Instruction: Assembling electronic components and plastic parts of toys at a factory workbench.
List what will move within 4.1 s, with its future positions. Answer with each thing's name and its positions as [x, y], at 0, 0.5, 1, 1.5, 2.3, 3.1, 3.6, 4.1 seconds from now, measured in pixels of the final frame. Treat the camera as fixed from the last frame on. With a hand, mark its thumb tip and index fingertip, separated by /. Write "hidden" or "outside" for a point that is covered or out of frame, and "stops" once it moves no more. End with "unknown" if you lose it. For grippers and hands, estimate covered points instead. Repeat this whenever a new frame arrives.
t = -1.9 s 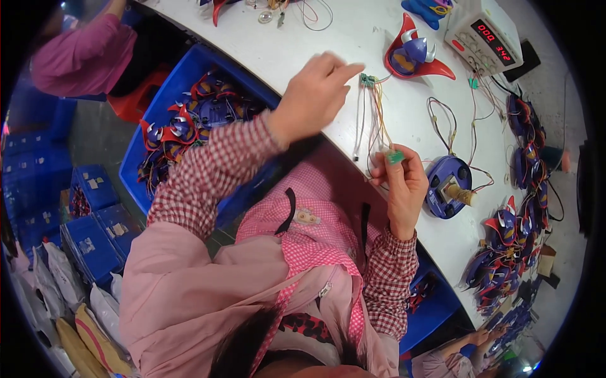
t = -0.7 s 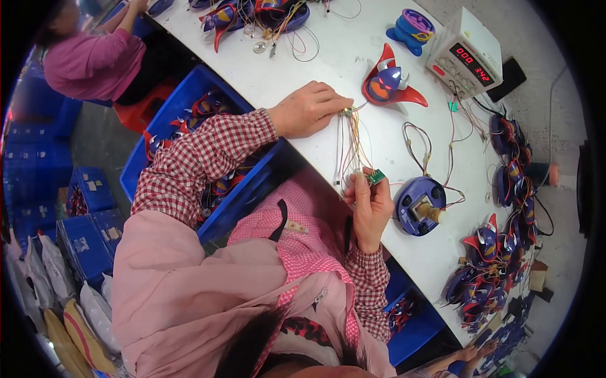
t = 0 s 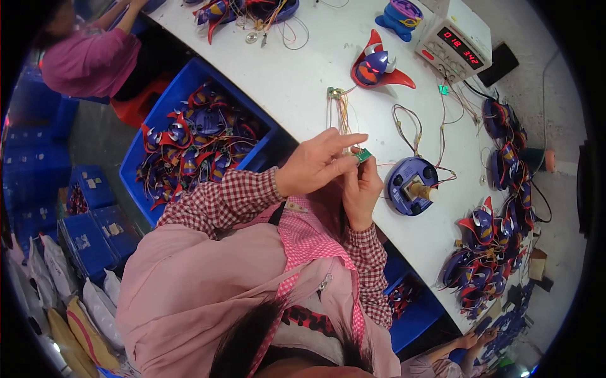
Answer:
wired battery test plug: [419, 191] [419, 191] [419, 191] [419, 191] [419, 191] [419, 191] [422, 191] [457, 205]
left hand: [348, 163]/[355, 140] [331, 134]/[336, 135] [333, 143]/[338, 138] [332, 145]/[339, 141] [339, 146]/[344, 142] [342, 146]/[344, 137] [398, 209]/[424, 158] [401, 194]/[420, 137]
right hand: [348, 159]/[351, 152] [352, 159]/[354, 152] [361, 150]/[364, 140] [361, 152]/[365, 142] [359, 152]/[363, 142] [345, 165]/[352, 156] [413, 188]/[428, 183] [462, 197]/[463, 197]

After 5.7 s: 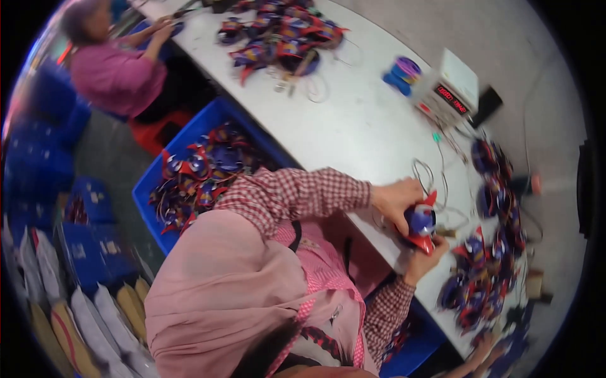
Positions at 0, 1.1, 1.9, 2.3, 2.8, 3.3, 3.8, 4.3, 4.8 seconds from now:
purple toy head with red collar: [421, 220] outside hidden hidden hidden hidden hidden hidden hidden
purple toy head with red collar: hidden [455, 290] [455, 290] [455, 295] [485, 282] [439, 224] [369, 209] [367, 127] [364, 122]
round purple toy base: hidden hidden [464, 296] [443, 289] [437, 304] [433, 299] [443, 275] [409, 225] [399, 214]
wire harness with small circuit boards: hidden hidden hidden hidden [445, 306] [432, 284] [380, 249] [357, 200] [350, 169]
left hand: [402, 235]/[418, 204] [255, 0]/outside [411, 273]/[444, 274] [444, 287]/[466, 288] [479, 295]/[483, 277] [427, 217]/[443, 205] [356, 220]/[367, 195] [368, 144]/[353, 100] [348, 131]/[334, 94]
right hand: [422, 235]/[432, 236] [346, 187]/[357, 178] [457, 336]/[460, 331] [449, 303]/[450, 299] [442, 316]/[441, 309] [449, 302]/[448, 296] [444, 289]/[441, 288] [408, 240]/[407, 239] [453, 235]/[458, 234]

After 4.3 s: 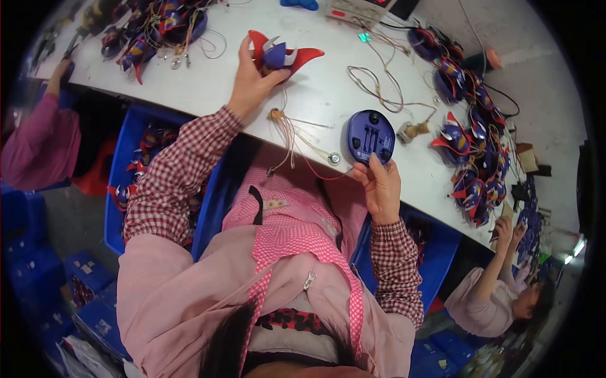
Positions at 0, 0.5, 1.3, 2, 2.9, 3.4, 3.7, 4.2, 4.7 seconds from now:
wired battery test plug: [413, 131] [412, 130] [363, 129] stops
round purple toy base: [371, 138] [356, 131] stops
wire harness with small circuit boards: [292, 135] [269, 106] [269, 106] [269, 106] [284, 121] [286, 119] [286, 119] [276, 115] [272, 111]
left hand: [287, 73]/[252, 38] [260, 70]/[228, 42] [344, 108]/[343, 102] [334, 109]/[339, 101] [267, 105]/[264, 94] [260, 155]/[260, 138] [284, 160]/[292, 158] [263, 152]/[265, 152] [255, 152]/[259, 144]
right hand: [376, 153]/[375, 153] [423, 131]/[430, 129] [359, 139]/[365, 126] [360, 130]/[366, 125] [296, 168]/[297, 150] [327, 156]/[323, 138] [318, 155]/[318, 135] [308, 146]/[314, 134] [306, 140]/[310, 124]

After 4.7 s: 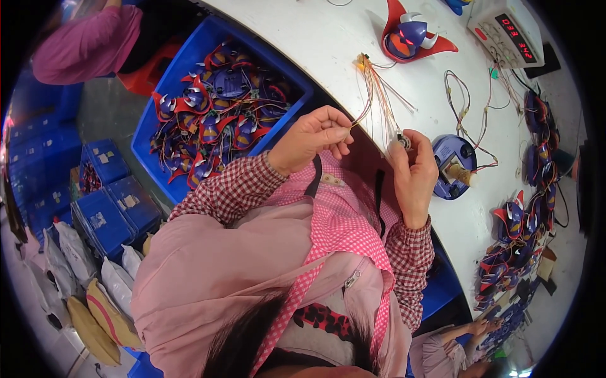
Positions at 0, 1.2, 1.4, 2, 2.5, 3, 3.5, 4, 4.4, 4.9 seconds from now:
wired battery test plug: [459, 173] [459, 173] [459, 173] [459, 173] [459, 173] [457, 170] [469, 189] [485, 194] stops
purple toy head with red collar: [409, 37] [409, 37] [409, 37] [409, 37] [409, 37] [409, 37] [409, 37] [409, 37] [413, 37] [436, 63]
wire harness with small circuit boards: [379, 97] [372, 88] [375, 92] [377, 84] [380, 89] [383, 95] [383, 95] [383, 95] [411, 109] [442, 128]
left hand: [342, 131]/[349, 123] [362, 125]/[364, 124] [361, 124]/[364, 123] [367, 118]/[372, 119] [368, 121]/[372, 120] [427, 183]/[460, 131] [432, 186]/[459, 136] [387, 61]/[369, 12] [408, 59]/[399, 14] [429, 76]/[434, 53]
right hand: [398, 146]/[409, 131] [368, 141]/[373, 133] [366, 141]/[372, 134] [375, 135]/[381, 130] [372, 134]/[378, 129] [445, 169]/[465, 165] [471, 182]/[476, 184] [496, 200]/[499, 200] [345, 71]/[358, 55] [471, 132]/[469, 132]

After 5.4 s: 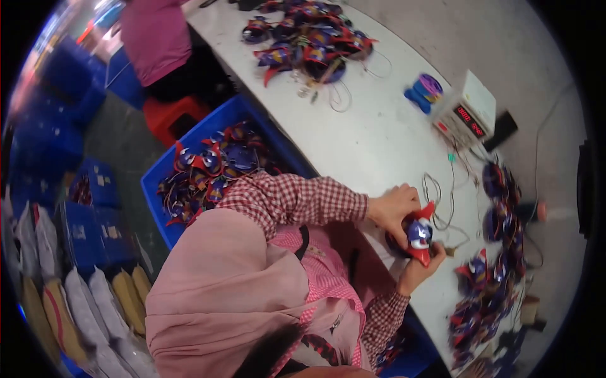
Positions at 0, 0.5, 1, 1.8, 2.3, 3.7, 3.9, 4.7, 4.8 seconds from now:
purple toy head with red collar: [419, 232] [243, 66] [245, 36] hidden hidden hidden hidden hidden hidden
round purple toy base: [403, 240] [258, 78] [249, 50] hidden hidden hidden hidden hidden hidden
purple toy head with red collar: [476, 272] [476, 272] [476, 272] [476, 272] [481, 249] hidden hidden [378, 132] [385, 136]
round purple toy base: hidden hidden hidden [479, 271] [479, 271] [509, 282] [489, 283] [413, 238] [411, 239]
wire harness with small circuit boards: hidden hidden hidden hidden hidden [514, 218] [475, 213] [340, 180] [344, 173]
left hand: [402, 239]/[414, 211] [244, 76]/[241, 58] [248, 38]/[237, 38] [290, 47]/[291, 42] [461, 255]/[491, 250] [531, 142]/[556, 113] unknown
right hand: [420, 243]/[433, 241] [354, 176]/[368, 163] [347, 185]/[354, 174] [336, 204]/[351, 195] [457, 283]/[456, 278] [510, 301]/[515, 289] [483, 297]/[492, 287] [413, 259]/[414, 247] [412, 262]/[417, 251]

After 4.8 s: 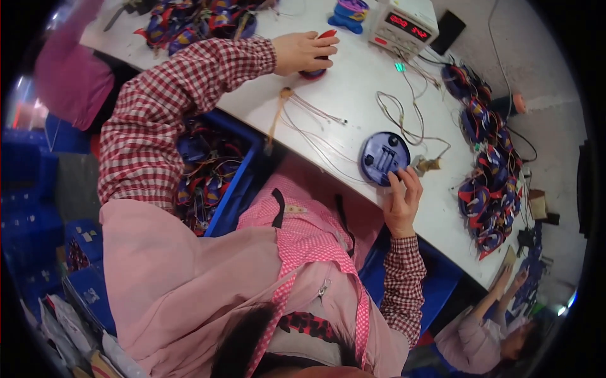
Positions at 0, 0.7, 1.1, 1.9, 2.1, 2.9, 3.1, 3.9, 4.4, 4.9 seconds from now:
wired battery test plug: [426, 164] [405, 141] [387, 146] [378, 149] [383, 150] [380, 143] stops
round purple toy base: [384, 159] [375, 147] [374, 149] [368, 153] [372, 143] stops
wire harness with small circuit boards: [282, 112] [270, 95] [270, 95] [270, 95] [270, 95] [271, 111] [273, 113] [276, 113] stops
left hand: [294, 62]/[330, 60] [367, 130]/[364, 117] [365, 129]/[365, 120] [364, 129]/[364, 123] [353, 111]/[352, 101] [264, 154]/[265, 144] [265, 155]/[268, 148] [256, 148]/[266, 143] [258, 155]/[263, 150] [264, 159]/[270, 154]
right hand: [396, 187]/[396, 173] [412, 144]/[414, 139] [383, 153]/[392, 141] [375, 149]/[383, 146] [379, 149]/[389, 141] [287, 79]/[290, 77] [289, 81]/[296, 85] [296, 79]/[302, 80] [272, 161]/[276, 159] [293, 155]/[286, 155]

